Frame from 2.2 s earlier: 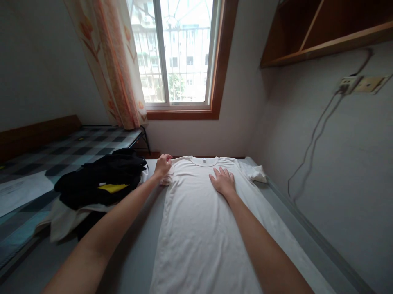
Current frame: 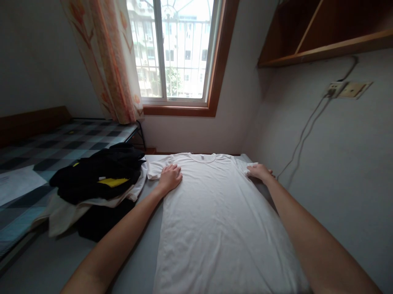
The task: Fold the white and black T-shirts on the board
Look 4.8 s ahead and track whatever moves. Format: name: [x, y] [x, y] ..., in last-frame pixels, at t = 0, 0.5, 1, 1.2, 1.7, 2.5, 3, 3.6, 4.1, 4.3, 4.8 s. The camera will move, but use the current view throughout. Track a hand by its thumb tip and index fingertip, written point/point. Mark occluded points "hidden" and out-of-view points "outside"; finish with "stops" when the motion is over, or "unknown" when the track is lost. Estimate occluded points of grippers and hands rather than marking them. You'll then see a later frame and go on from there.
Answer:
white T-shirt: [215, 214] [214, 212] [214, 213] [213, 214] [214, 218] [210, 220] [215, 215] [219, 220] [216, 233] [212, 237] [208, 259]
left hand: [181, 173]/[182, 171] [181, 173]/[182, 169] [181, 173]/[181, 170] [181, 173]/[181, 170] [181, 174]/[181, 171] [180, 175]/[176, 166] [186, 170]/[181, 161] [177, 169]/[170, 163] [181, 177]/[178, 174] [174, 181]/[174, 174] [126, 166]/[117, 154]

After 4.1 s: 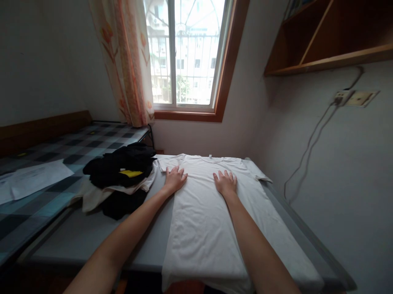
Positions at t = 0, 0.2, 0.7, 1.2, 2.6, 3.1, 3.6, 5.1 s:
white T-shirt: [214, 211] [211, 211] [210, 226] stops
black T-shirt with 'Life' lettering and yellow print: [120, 170] [120, 170] [121, 169] [154, 144] [204, 178] [200, 180] [208, 185] [203, 186]
left hand: [187, 174]/[185, 172] [181, 178]/[181, 172] [141, 161]/[134, 151] [150, 131]/[150, 124] [182, 180]/[182, 172] [179, 181]/[180, 176] [182, 182]/[182, 188] [179, 173]/[186, 172]
right hand: [214, 174]/[219, 171] [214, 175]/[217, 173] [214, 176]/[217, 172] [210, 173]/[209, 171] [244, 170]/[245, 167] [216, 175]/[213, 169] unknown

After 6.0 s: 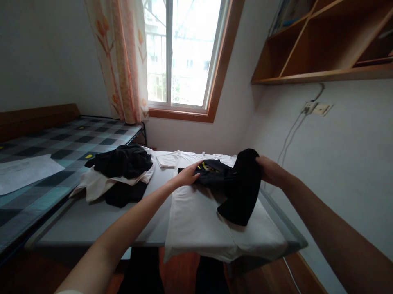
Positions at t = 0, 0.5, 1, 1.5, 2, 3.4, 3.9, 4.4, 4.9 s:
black T-shirt with 'Life' lettering and yellow print: [230, 181] [242, 194] [241, 193] [236, 191] [229, 173] hidden [221, 211] [212, 205] [210, 201]
left hand: [199, 174]/[204, 160] [219, 190]/[232, 186] [223, 193]/[228, 190] [212, 189]/[207, 185] [196, 151]/[193, 150] unknown
right hand: [245, 158]/[246, 162] [267, 183]/[260, 183] [269, 179]/[263, 178] [256, 197]/[256, 173] [268, 164]/[264, 166] unknown

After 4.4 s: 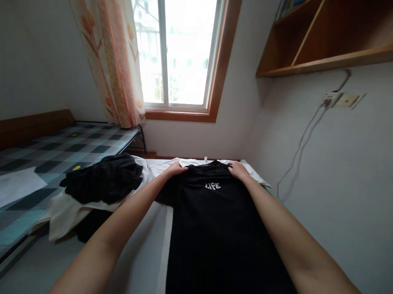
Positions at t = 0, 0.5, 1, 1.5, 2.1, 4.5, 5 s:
black T-shirt with 'Life' lettering and yellow print: [218, 227] [216, 224] [219, 203] [211, 202] [207, 207] [219, 215] [222, 221]
left hand: [188, 170]/[183, 172] [185, 171]/[181, 172] [178, 139]/[178, 141] [181, 145]/[179, 143] [169, 155]/[168, 156] [183, 174]/[184, 171] [176, 214]/[182, 209]
right hand: [229, 167]/[226, 165] [226, 167]/[223, 166] [264, 134]/[267, 132] [223, 143]/[225, 139] [216, 160]/[222, 153] [263, 179]/[264, 179] [269, 220]/[272, 220]

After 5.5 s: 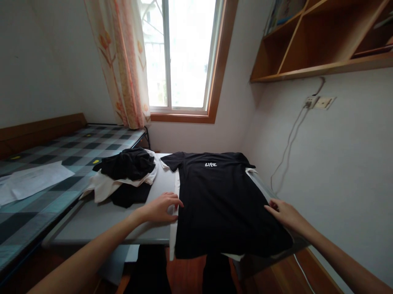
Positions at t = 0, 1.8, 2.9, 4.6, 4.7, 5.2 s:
black T-shirt with 'Life' lettering and yellow print: [220, 203] [214, 202] [201, 187] stops
black T-shirt with gray striped logo: [127, 164] [127, 164] [127, 164] [128, 164] [136, 162] [153, 173]
left hand: [176, 217]/[183, 210] [180, 214]/[180, 217] [170, 169]/[172, 167] [160, 162]/[155, 155] [176, 166]/[178, 159] [192, 176]/[196, 164]
right hand: [263, 205]/[270, 211] [287, 242]/[310, 251] [232, 182]/[234, 177] [206, 173]/[207, 169] [199, 172]/[200, 163] [202, 163]/[196, 163]

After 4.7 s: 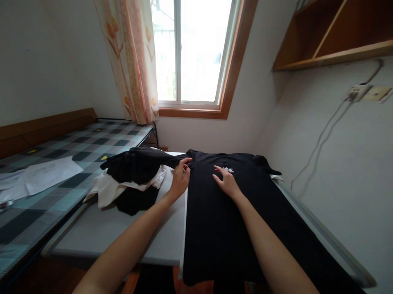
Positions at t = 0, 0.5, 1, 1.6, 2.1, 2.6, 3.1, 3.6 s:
black T-shirt with gray striped logo: [141, 165] [161, 179] [201, 172] [204, 179] [212, 183] [211, 186] [208, 197] [203, 192]
left hand: [187, 169]/[190, 161] [206, 184]/[211, 170] [198, 186]/[196, 174] [204, 183]/[205, 184] [186, 165]/[189, 163] [201, 179]/[200, 176] [196, 172]/[197, 167] [175, 162]/[175, 156]
right hand: [213, 176]/[213, 165] [218, 167]/[210, 166] [233, 171]/[243, 162] [217, 176]/[214, 166] unknown

